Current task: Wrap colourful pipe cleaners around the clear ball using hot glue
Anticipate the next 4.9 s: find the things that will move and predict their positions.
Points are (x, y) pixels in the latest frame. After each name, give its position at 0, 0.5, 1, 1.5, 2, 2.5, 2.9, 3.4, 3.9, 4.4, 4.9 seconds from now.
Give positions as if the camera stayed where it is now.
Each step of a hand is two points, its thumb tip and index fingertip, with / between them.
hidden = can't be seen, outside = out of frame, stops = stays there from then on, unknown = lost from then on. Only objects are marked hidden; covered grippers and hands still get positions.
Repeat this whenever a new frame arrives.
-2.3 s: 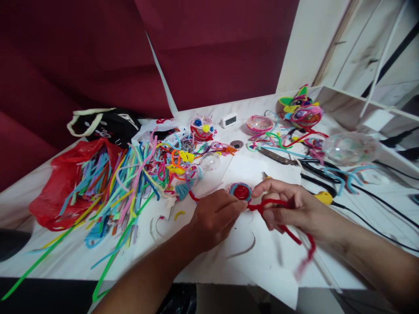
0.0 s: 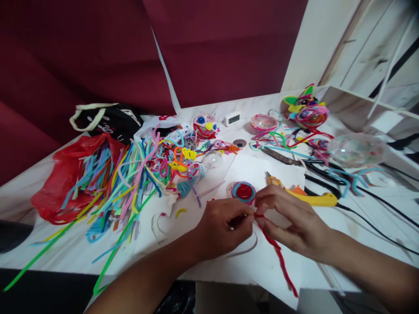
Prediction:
long red pipe cleaner: (272, 242) (283, 255) (262, 241) (259, 239) (251, 233) (266, 195) (267, 215) (284, 237) (280, 203) (271, 185) (269, 177)
short red pipe cleaner: (232, 225) (235, 222) (229, 215) (234, 211) (201, 196) (213, 171) (196, 181) stops
left hand: (251, 217)/(254, 226) (247, 219)/(250, 227) (246, 213)/(245, 223) (250, 208)/(251, 212) (247, 204)/(248, 202) (214, 169)/(213, 165) (267, 231)/(266, 240) (264, 241)/(270, 244) (245, 214)/(253, 216) (233, 190)/(240, 187) (227, 181)/(234, 177)
right hand: (261, 219)/(258, 218) (261, 224)/(259, 230) (267, 209)/(272, 214) (262, 217)/(258, 203) (262, 204)/(255, 203) (282, 189)/(276, 190) (279, 211)/(277, 215) (306, 248)/(309, 266) (322, 200)/(315, 206) (313, 189)/(305, 188) (314, 180)/(307, 177)

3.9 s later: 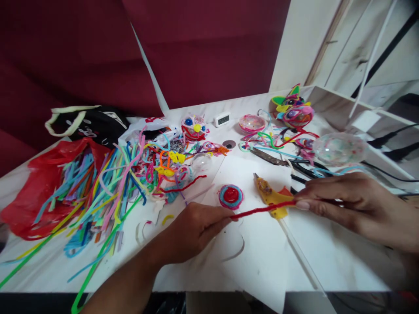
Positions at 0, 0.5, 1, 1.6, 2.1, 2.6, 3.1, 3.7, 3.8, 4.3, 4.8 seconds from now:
long red pipe cleaner: (263, 209) (256, 190) (255, 181) (249, 177) (246, 176) (246, 174) (249, 170) (256, 169) (258, 168) (265, 171) (265, 177)
left hand: (229, 222)/(237, 223) (218, 196)/(226, 192) (212, 187)/(220, 182) (204, 182)/(210, 177) (202, 182)/(209, 176) (201, 179)/(203, 177) (200, 177)/(204, 174) (203, 181)/(207, 174) (203, 182)/(208, 176) (207, 185)/(213, 179) (208, 185)/(213, 179)
right hand: (302, 206)/(297, 211) (296, 192)/(288, 192) (298, 183)/(291, 180) (298, 181)/(287, 175) (296, 179)/(283, 174) (300, 178)/(287, 173) (303, 169)/(293, 168) (307, 164)/(308, 167) (309, 161)/(311, 165) (316, 155)/(319, 165) (321, 152)/(318, 170)

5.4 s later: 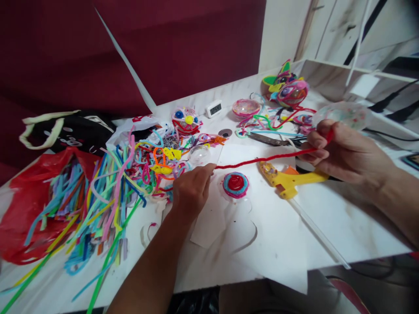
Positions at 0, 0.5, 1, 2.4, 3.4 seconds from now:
long red pipe cleaner: (272, 158) (268, 158) (268, 156) (262, 142) (257, 154)
left hand: (211, 173)/(215, 166) (209, 174)/(214, 169) (210, 174)/(215, 175) (217, 156)/(217, 146) (238, 196)/(232, 172)
right hand: (329, 128)/(327, 131) (329, 133)/(334, 136) (334, 129)/(348, 129) (300, 134)/(302, 135) (296, 178)/(281, 168)

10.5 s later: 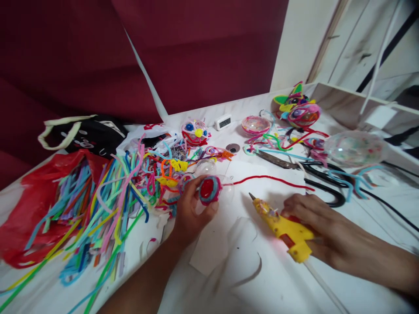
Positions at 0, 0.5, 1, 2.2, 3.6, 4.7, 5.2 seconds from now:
long red pipe cleaner: (267, 177) (242, 182) (247, 166) (244, 204) (246, 202) (249, 196) (246, 197)
clear ball with red, blue and pink rings: (208, 191) (206, 190) (211, 192) (223, 201) (225, 205) stops
left hand: (216, 201)/(207, 178) (215, 199)/(207, 177) (218, 201)/(213, 181) (227, 211)/(226, 191) (231, 216)/(227, 190) (228, 217)/(229, 189) (226, 216)/(229, 189)
right hand: (299, 236)/(280, 218) (257, 188)/(245, 186) (247, 166)/(247, 172) (246, 203)/(259, 208) (243, 204)/(253, 211) (242, 198)/(243, 205) (239, 198)/(242, 204)

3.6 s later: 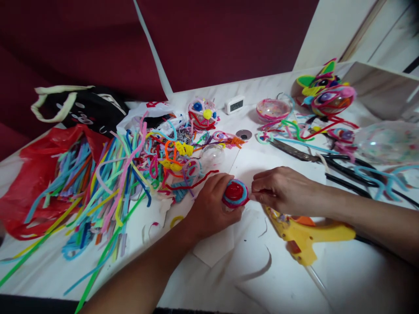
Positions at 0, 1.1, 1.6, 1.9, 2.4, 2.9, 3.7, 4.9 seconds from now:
right hand: (254, 195)/(265, 203) (254, 188)/(253, 196) (250, 188)/(252, 195) (250, 188)/(252, 194) (250, 188)/(254, 195) stops

